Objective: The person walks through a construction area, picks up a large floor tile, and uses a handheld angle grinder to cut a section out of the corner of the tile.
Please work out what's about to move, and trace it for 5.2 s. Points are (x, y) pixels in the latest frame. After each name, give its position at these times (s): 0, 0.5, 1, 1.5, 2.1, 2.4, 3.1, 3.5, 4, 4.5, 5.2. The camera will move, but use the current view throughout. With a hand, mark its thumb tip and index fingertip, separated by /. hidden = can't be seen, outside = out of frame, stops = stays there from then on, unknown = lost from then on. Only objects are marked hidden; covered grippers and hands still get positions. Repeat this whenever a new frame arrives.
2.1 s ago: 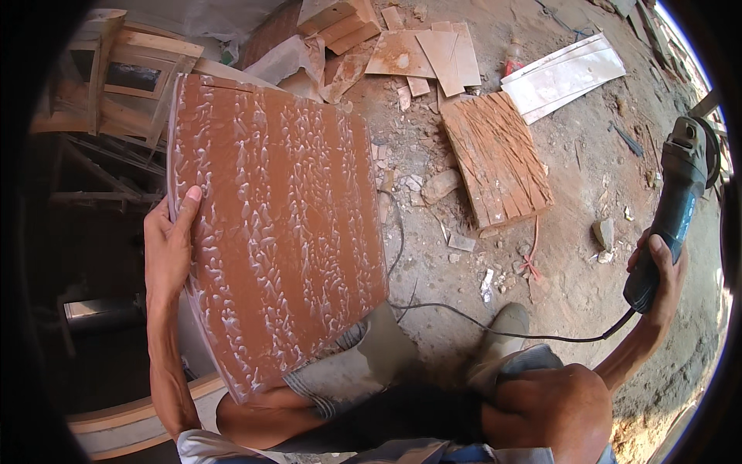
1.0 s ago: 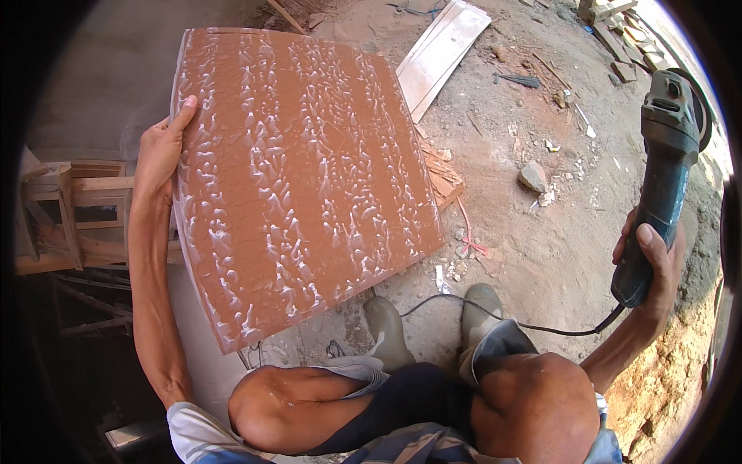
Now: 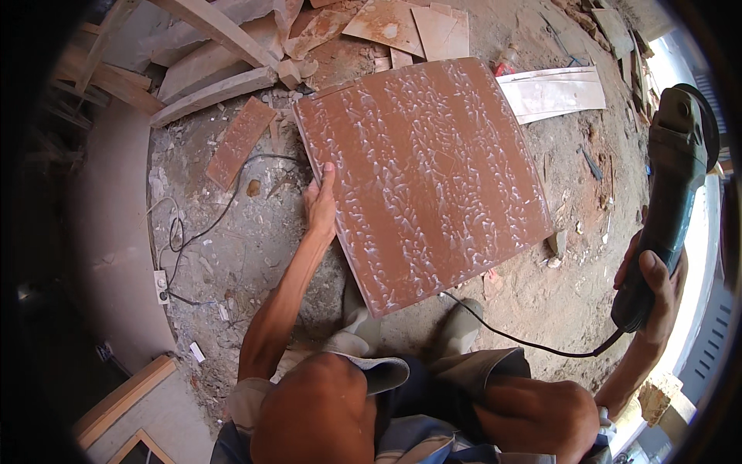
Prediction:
large reddish-brown floor tile: (427, 180) (419, 176) (448, 154) stops
blue corded angle grinder: (670, 200) (375, 148) (301, 132) (282, 122) (277, 113) (276, 111) (269, 100) (267, 98) (263, 97) (261, 94) (258, 91)
left hand: (325, 166)/(331, 167) (341, 169)/(355, 175) (304, 162)/(321, 161) (268, 118)/(284, 116) (262, 109)/(280, 111) (260, 107)/(279, 111) (255, 98)/(275, 101) (253, 99)/(275, 100) (247, 94)/(274, 97) (244, 92)/(271, 96) (241, 89)/(268, 91)
right hand: (647, 249)/(644, 227) (333, 229)/(398, 166) (272, 163)/(309, 132) (273, 154)/(300, 132) (265, 147)/(296, 128) (266, 146)/(296, 126) (256, 135)/(284, 124) (255, 134)/(282, 131) (250, 133)/(281, 123) (248, 132)/(280, 120) (242, 127)/(277, 116)

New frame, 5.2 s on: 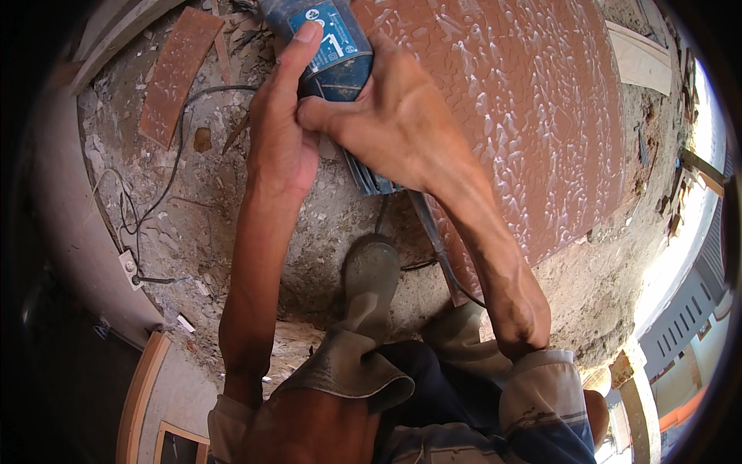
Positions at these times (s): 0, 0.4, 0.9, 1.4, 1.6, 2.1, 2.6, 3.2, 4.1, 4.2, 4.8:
large reddish-brown floor tile: (510, 123) (510, 123) (494, 117) (489, 117) (489, 116) (487, 117) (489, 117) (489, 118) (489, 118) (489, 118) (486, 112)
blue corded angle grinder: (326, 41) (331, 26) (422, 3) outside outside outside outside outside outside outside outside
left hand: (294, 37)/(327, 34) (264, 36)/(317, 36) (365, 45)/(341, 45) (359, 37)/(332, 37) (357, 35)/(327, 36) (352, 36)/(328, 35) (350, 37)/(330, 35) (349, 36)/(329, 34) (353, 31)/(333, 33) (352, 32)/(332, 34) (363, 49)/(353, 58)
right hand: (316, 116)/(358, 85) (321, 103)/(363, 48) (410, 62)/(441, 22) (419, 45)/(441, 16) (419, 37)/(444, 17) (415, 36)/(442, 33) (417, 34)/(438, 26) (422, 25)/(443, 29) (423, 30)/(437, 17) (422, 27)/(441, 25) (504, 32)/outside

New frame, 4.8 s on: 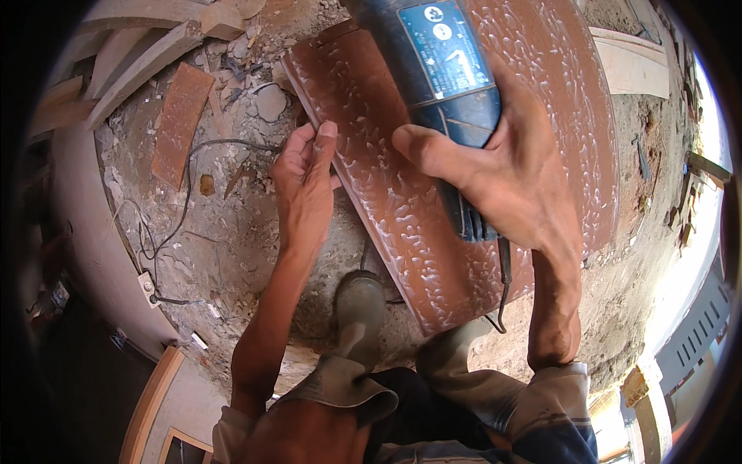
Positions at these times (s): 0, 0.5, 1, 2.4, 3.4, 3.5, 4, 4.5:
large reddish-brown floor tile: (475, 148) (489, 161) (512, 173) (447, 150) (444, 158) (449, 158) (446, 161) (432, 153)
blue corded angle grinder: (443, 60) (688, 155) hidden (607, 215) (581, 163) (585, 164) (576, 162) (563, 158)
left hand: (332, 128)/(331, 127) (344, 67)/(348, 74) (378, 259)/(376, 247) (344, 94)/(309, 75) (367, 105)/(325, 91) (373, 105)/(332, 90) (373, 111)/(338, 95) (350, 113)/(307, 100)
right hand: (405, 143)/(453, 60) (648, 254)/(635, 204) unknown

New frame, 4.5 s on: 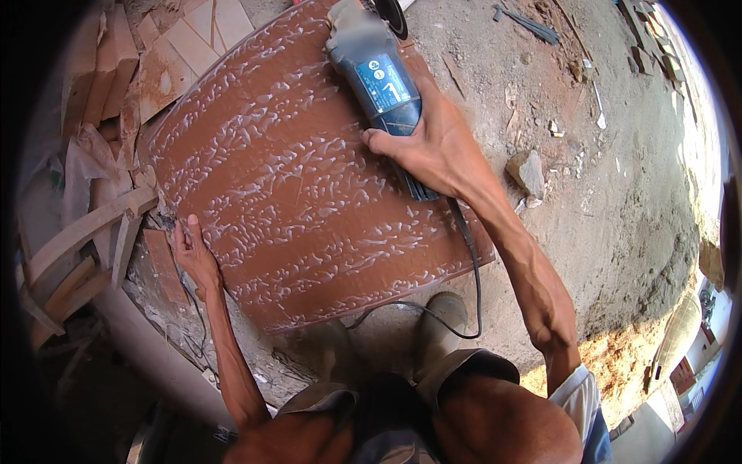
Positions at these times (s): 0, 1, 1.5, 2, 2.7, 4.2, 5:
large reddish-brown floor tile: (313, 180) (330, 161) (330, 160) (331, 159) (333, 160) (338, 171) (341, 170)
blue corded angle grinder: (383, 87) (414, 75) (416, 75) (417, 74) (418, 75) (412, 94) (415, 96)
left hand: (193, 216)/(180, 219) (213, 204)/(206, 199) (218, 203)/(210, 199) (220, 202)/(210, 199) (224, 202)/(212, 199) (225, 198)/(213, 198) (231, 196)/(216, 197)
right hand: (372, 141)/(401, 89) (402, 128)/(433, 86) (406, 128)/(434, 78) (407, 127)/(436, 71) (409, 123)/(434, 82) (403, 140)/(429, 109) (405, 141)/(428, 109)

